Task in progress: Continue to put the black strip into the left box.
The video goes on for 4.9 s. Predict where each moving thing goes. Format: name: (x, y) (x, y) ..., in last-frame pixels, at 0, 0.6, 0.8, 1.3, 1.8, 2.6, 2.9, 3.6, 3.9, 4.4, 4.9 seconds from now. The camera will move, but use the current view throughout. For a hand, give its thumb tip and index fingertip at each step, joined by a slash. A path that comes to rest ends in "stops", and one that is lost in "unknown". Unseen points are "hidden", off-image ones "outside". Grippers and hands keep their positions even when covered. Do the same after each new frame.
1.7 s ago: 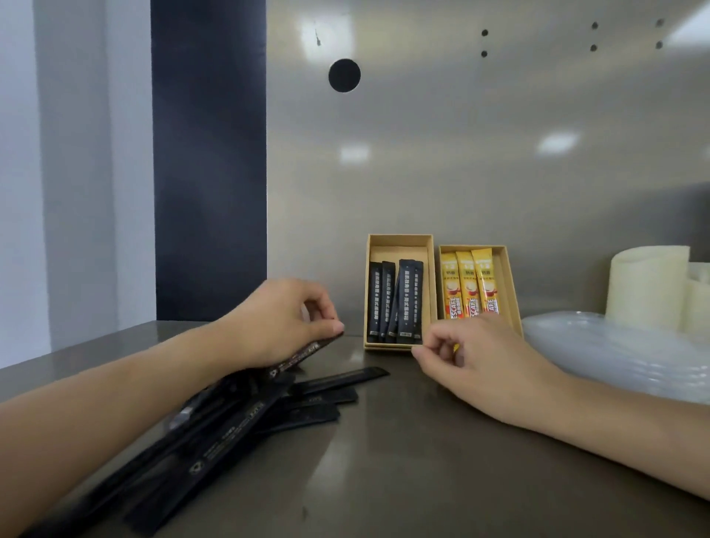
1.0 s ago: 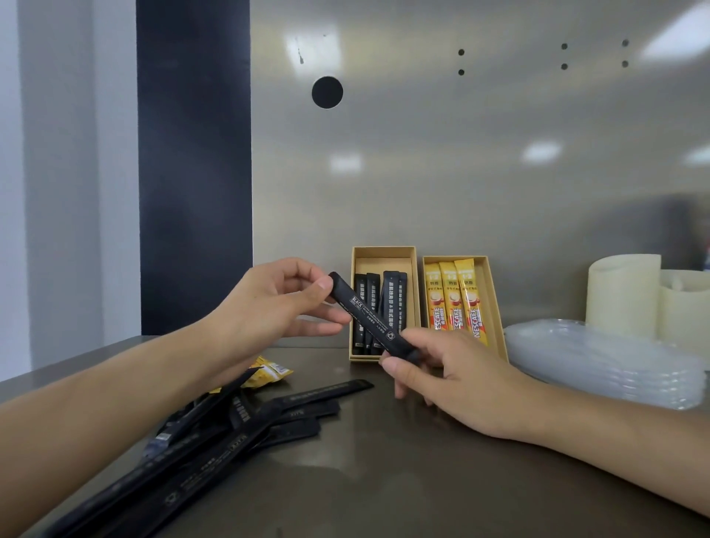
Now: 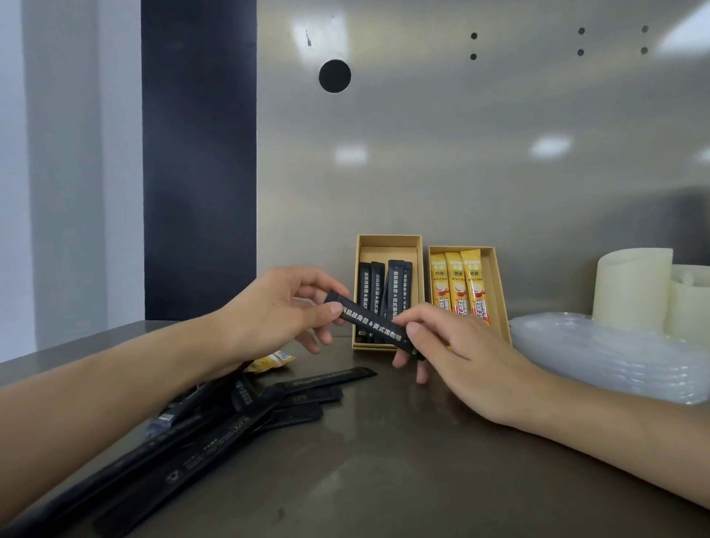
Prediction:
black coffee stick: (375, 325) (372, 337) (373, 336) (371, 338) (379, 333) (402, 294) (403, 298) (406, 291) stops
left hand: (336, 309)/(346, 300) (349, 329)/(353, 321) (350, 328)/(354, 319) (350, 327)/(353, 320) (352, 327)/(350, 324) (318, 335)/(314, 338) (322, 338)/(314, 341) (320, 338)/(311, 344) (306, 329)/(305, 336) (272, 332)/(264, 338) (271, 341)/(282, 341)
right hand: (409, 325)/(389, 331) (389, 353)/(390, 356) (388, 355)/(389, 355) (388, 357)/(387, 358) (392, 353)/(404, 361) (402, 289)/(417, 314) (404, 288)/(424, 313) (362, 343)/(382, 339) (355, 341)/(374, 341) (358, 330)/(383, 337) (341, 363)/(330, 354)

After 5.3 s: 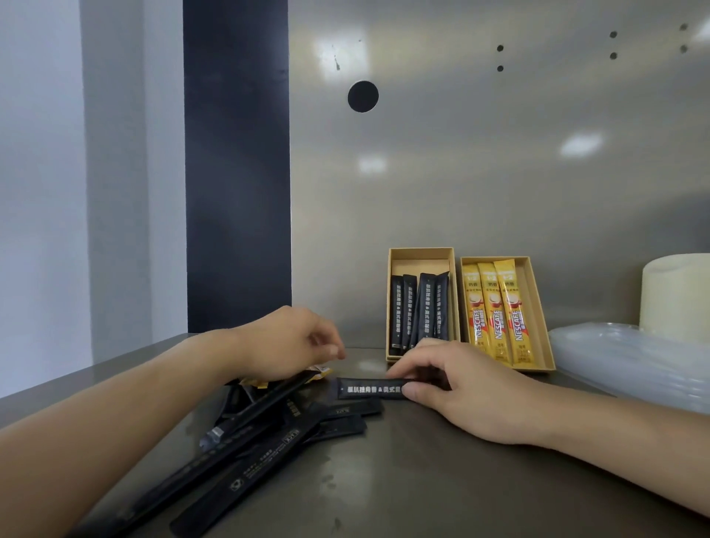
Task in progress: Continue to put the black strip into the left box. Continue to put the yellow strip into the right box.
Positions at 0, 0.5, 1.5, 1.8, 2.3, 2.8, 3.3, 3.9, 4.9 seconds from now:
black coffee stick: (383, 388) (393, 356) (386, 338) (399, 346) (433, 319) (422, 289) (397, 312) (403, 305) (403, 305)
yellow Nescafe stick: hidden hidden hidden hidden hidden hidden hidden (321, 374) (392, 315)
left hand: (338, 346)/(344, 360) (360, 339)/(357, 348) (349, 313)/(346, 329) (380, 322)/(373, 332) (342, 318)/(353, 319) (319, 347)/(329, 352) (321, 353)/(336, 360) (322, 366)/(332, 373) (346, 268)/(351, 272)
right hand: (399, 385)/(381, 376) (412, 362)/(399, 352) (404, 364)/(407, 354) (404, 359)/(410, 365) (431, 328)/(438, 325) (423, 287)/(431, 288) (398, 312)/(408, 303) (420, 372)/(429, 373) (422, 340)/(410, 368)

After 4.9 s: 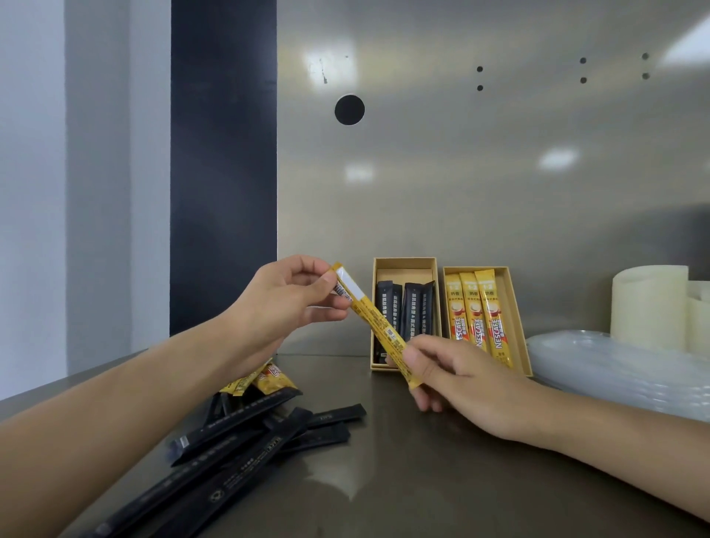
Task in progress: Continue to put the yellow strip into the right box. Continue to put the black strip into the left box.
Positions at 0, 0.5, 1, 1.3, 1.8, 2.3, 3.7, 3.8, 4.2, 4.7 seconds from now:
yellow Nescafe stick: (376, 324) (382, 321) (390, 333) (389, 346) (406, 345) (413, 338) (491, 312) (482, 308) stops
left hand: (332, 278)/(337, 282) (320, 321)/(338, 291) (366, 338)/(365, 333) (389, 352)/(381, 367) (399, 352)/(395, 362) (403, 355)/(395, 355) (361, 329)/(361, 345) (354, 323)/(354, 338) (305, 343)/(300, 346) (315, 364)/(299, 356)
right hand: (405, 349)/(393, 376) (411, 341)/(416, 365) (417, 351)/(415, 345) (418, 341)/(413, 338) (406, 342)/(399, 337) (404, 340)/(394, 335) (487, 315)/(493, 308) (485, 314)/(488, 315) (434, 377)/(435, 375) (433, 391)/(430, 390)

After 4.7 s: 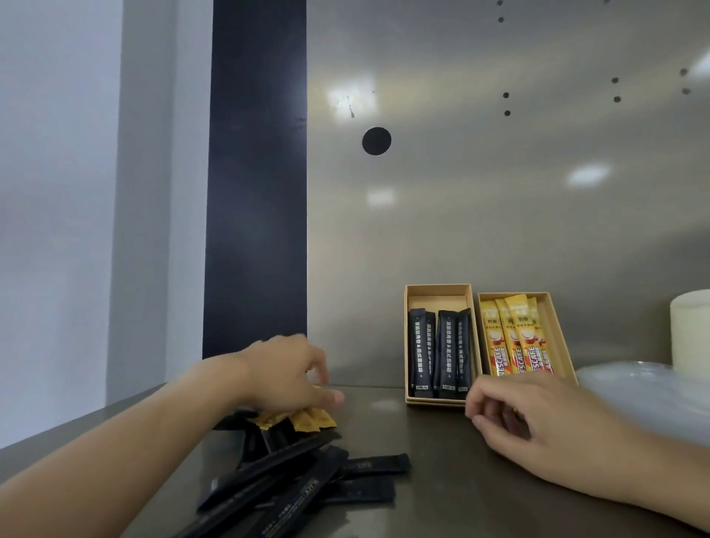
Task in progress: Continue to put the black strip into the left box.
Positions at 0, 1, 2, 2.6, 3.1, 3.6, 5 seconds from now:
black coffee stick: (353, 490) (371, 458) (442, 353) (444, 356) (439, 382) (477, 360) (419, 349)
black coffee stick: (369, 466) (378, 433) (393, 401) (346, 433) (351, 430) (342, 430) (417, 384)
left hand: (349, 397)/(331, 387) (394, 452)/(396, 454) (407, 341)/(411, 351) (409, 356)/(419, 360) (415, 349)/(412, 365) (373, 331)/(398, 337) (390, 323)/(411, 331)
right hand: (477, 430)/(474, 429) (478, 423)/(473, 422) (473, 382)/(459, 388) (475, 370)/(459, 322) (456, 404)/(457, 407) (477, 377)/(484, 377) (441, 404)/(440, 419)

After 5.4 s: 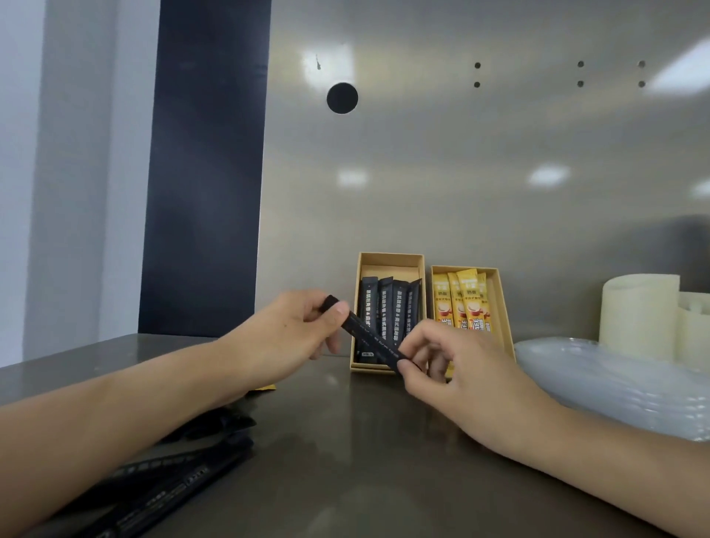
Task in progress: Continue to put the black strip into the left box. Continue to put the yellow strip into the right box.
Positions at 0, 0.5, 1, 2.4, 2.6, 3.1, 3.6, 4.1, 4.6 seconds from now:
black coffee stick: (369, 338) (374, 340) (378, 341) (428, 326) (416, 311) (405, 318) stops
yellow Nescafe stick: hidden hidden hidden hidden hidden hidden (243, 376) (243, 381) (265, 357)
left hand: (345, 300)/(348, 333) (337, 322)/(353, 314) (346, 334)/(352, 332) (322, 352)/(326, 357) (319, 350)/(323, 354) (313, 343)/(318, 348) (272, 328)/(275, 326) (260, 370)/(227, 369) (271, 349)/(279, 353)
right hand: (399, 367)/(404, 371) (386, 382)/(383, 350) (396, 354)/(395, 361) (435, 305)/(441, 308) (421, 284)/(427, 280) (400, 304)/(406, 305) (378, 382)/(417, 399) (367, 375)/(406, 405) (373, 379)/(401, 400)

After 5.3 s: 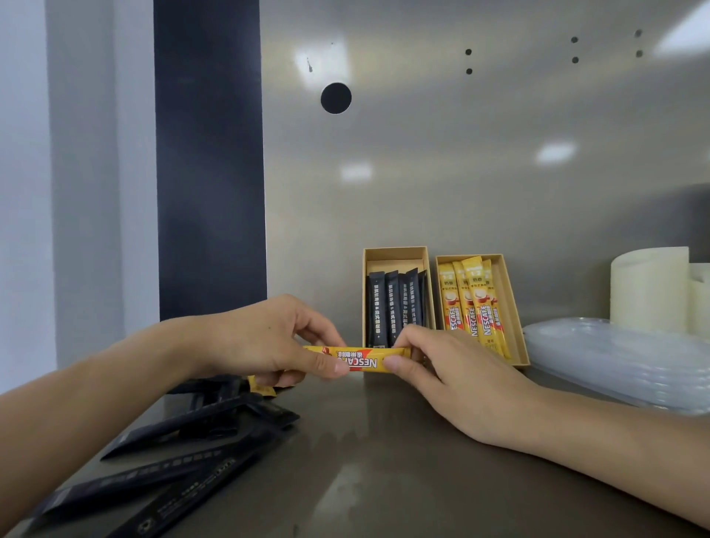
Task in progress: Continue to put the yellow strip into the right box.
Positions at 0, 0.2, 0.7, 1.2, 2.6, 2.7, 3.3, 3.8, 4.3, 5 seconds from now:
yellow Nescafe stick: (348, 358) (349, 353) (351, 339) (353, 339) (353, 337) (353, 335) (356, 335) (371, 319) (481, 285) (456, 308)
left hand: (353, 373)/(347, 374) (351, 356)/(354, 362) (324, 333)/(326, 342) (324, 330)/(326, 338) (318, 344)/(323, 339) (317, 340)/(323, 336) (321, 323)/(324, 318) (352, 285)/(353, 288) (330, 302)/(334, 296) (317, 299)/(324, 292)
right hand: (382, 360)/(391, 370) (385, 354)/(401, 369) (395, 347)/(406, 361) (389, 357)/(397, 360) (385, 353)/(403, 361) (380, 358)/(402, 362) (382, 362)/(404, 373) (376, 357)/(395, 368) (476, 299)/(485, 296) (459, 310)/(478, 338)

